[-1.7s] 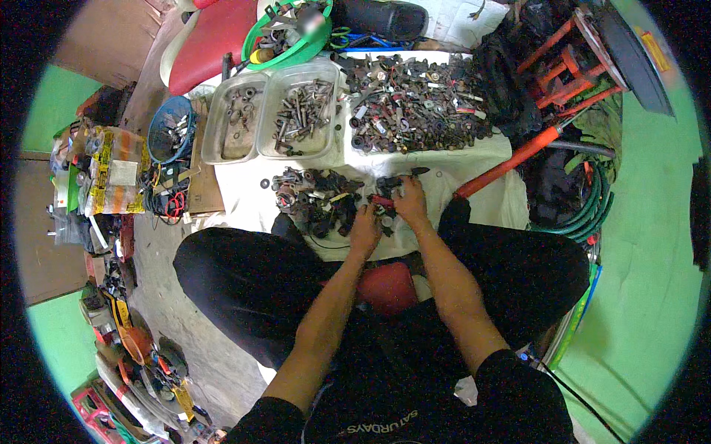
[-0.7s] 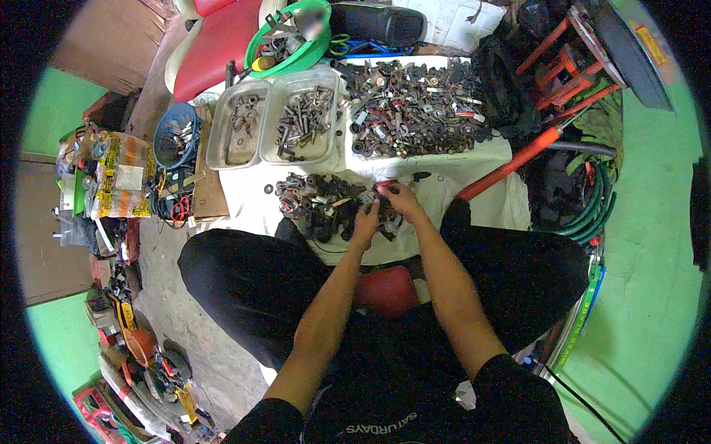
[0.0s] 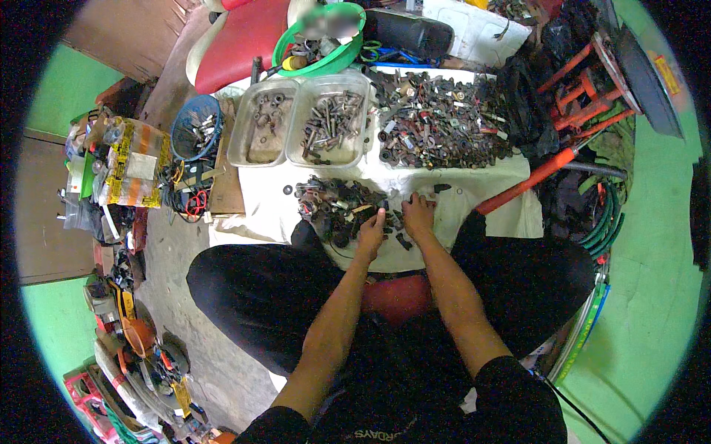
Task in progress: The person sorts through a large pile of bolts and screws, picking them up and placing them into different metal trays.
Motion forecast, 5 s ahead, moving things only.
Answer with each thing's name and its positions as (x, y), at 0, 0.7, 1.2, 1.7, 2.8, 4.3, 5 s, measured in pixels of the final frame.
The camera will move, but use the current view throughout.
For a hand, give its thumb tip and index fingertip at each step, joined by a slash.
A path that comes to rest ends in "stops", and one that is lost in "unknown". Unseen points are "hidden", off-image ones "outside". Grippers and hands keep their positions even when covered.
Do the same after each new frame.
black round-ended part: hidden hidden hidden hidden hidden (357, 220) (320, 177)
perforated silver bracket: hidden hidden hidden hidden (396, 206) (398, 204) (376, 219)
left hand: (384, 209)/(383, 216) (375, 226)/(369, 223) (360, 234)/(351, 229) (363, 233)/(351, 229) (371, 230)/(360, 224) (371, 219)/(359, 214) (342, 175)/(324, 166)
right hand: (406, 217)/(406, 203) (408, 199)/(422, 188) (389, 222)/(396, 212) (378, 227)/(376, 210) (404, 218)/(408, 210) (387, 224)/(393, 212) (369, 215)/(365, 212)

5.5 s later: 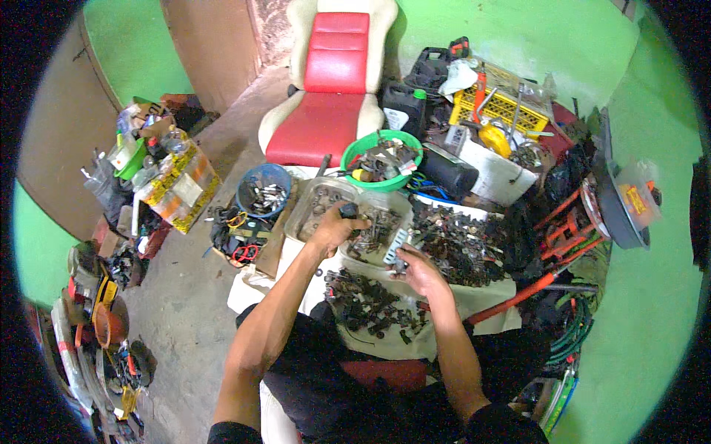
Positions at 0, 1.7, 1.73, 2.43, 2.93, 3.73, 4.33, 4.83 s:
black round-ended part: (349, 210) (359, 204) (359, 204) (358, 203) (352, 195) hidden hidden hidden
perforated silver bracket: (397, 249) (374, 166) (374, 166) (374, 166) hidden hidden hidden hidden
left hand: (372, 225)/(360, 212) (369, 214)/(361, 197) (370, 215)/(361, 199) (365, 208)/(358, 201) (363, 201)/(355, 188) (368, 245)/(371, 234) (376, 291)/(376, 281) (398, 352)/(400, 340)
right hand: (400, 250)/(395, 247) (369, 201)/(367, 195) (370, 203)/(367, 198) (401, 180)/(397, 165) (375, 196)/(371, 195) (381, 283)/(377, 279) (428, 317)/(440, 303) (449, 314)/(450, 307)

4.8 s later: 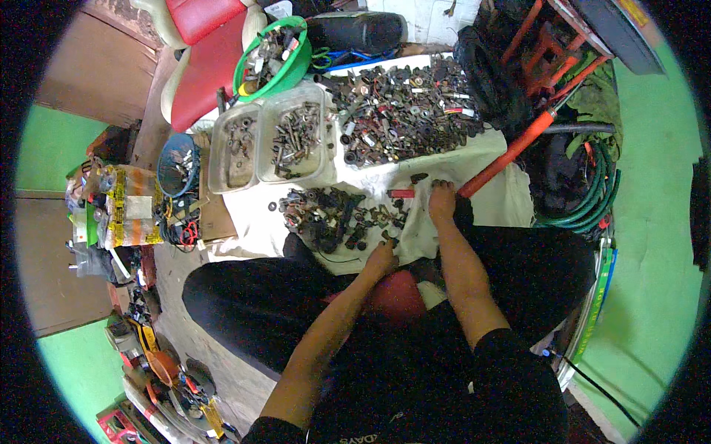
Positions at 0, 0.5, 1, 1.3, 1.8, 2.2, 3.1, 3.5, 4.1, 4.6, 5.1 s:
flat red rectangular piece: (401, 193) (395, 196) (398, 193) (393, 208) (379, 215) (367, 221) hidden hidden hidden hidden hidden
left hand: (393, 256)/(392, 241) (391, 243)/(399, 228) (363, 230)/(363, 215) (361, 235)/(349, 220) (339, 223)/(336, 218) (342, 205)/(339, 204) (309, 227)/(307, 232) (330, 236)/(312, 245) (341, 228)/(334, 228) (355, 209)/(351, 209) (352, 217)/(348, 214)
right hand: (435, 192)/(435, 183) (404, 206)/(399, 194) (398, 199)/(405, 189) (394, 195)/(400, 189) (364, 221)/(367, 216) (348, 201)/(348, 196) (372, 210)/(366, 202) (366, 212)/(360, 199) (363, 235)/(352, 210) (369, 222)/(374, 199) (357, 208)/(368, 192)

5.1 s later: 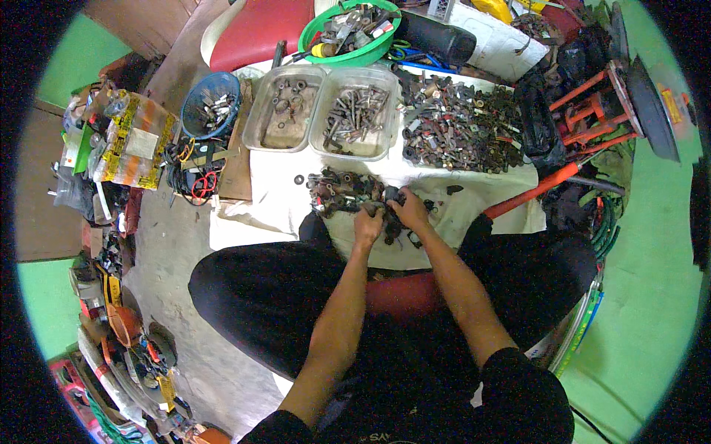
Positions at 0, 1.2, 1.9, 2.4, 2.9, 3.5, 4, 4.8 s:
flat red rectangular piece: hidden (280, 160) (261, 158) (252, 156) (265, 113) (359, 11) stops
black boxy electrical part: (393, 194) (256, 116) (209, 144) hidden hidden hidden hidden hidden
left hand: (382, 210)/(377, 206) (228, 138)/(225, 131) (201, 170)/(197, 169) (199, 145)/(200, 144) (232, 140)/(230, 136) (301, 80)/(297, 79) (323, 69)/(319, 61) (356, 102)/(358, 87)
right hand: (390, 202)/(403, 190) (251, 133)/(266, 110) (212, 158)/(207, 138) (258, 135)/(260, 136) (283, 108)/(284, 109) (360, 39)/(361, 37) (336, 45)/(336, 45) (410, 111)/(406, 112)

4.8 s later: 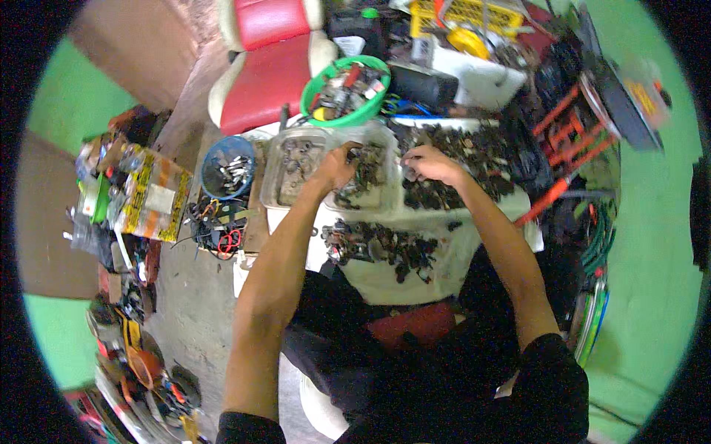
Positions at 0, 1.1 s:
left hand: (356, 163)/(357, 148) (402, 272)/(395, 259)
right hand: (405, 164)/(401, 165) (395, 256)/(387, 247)

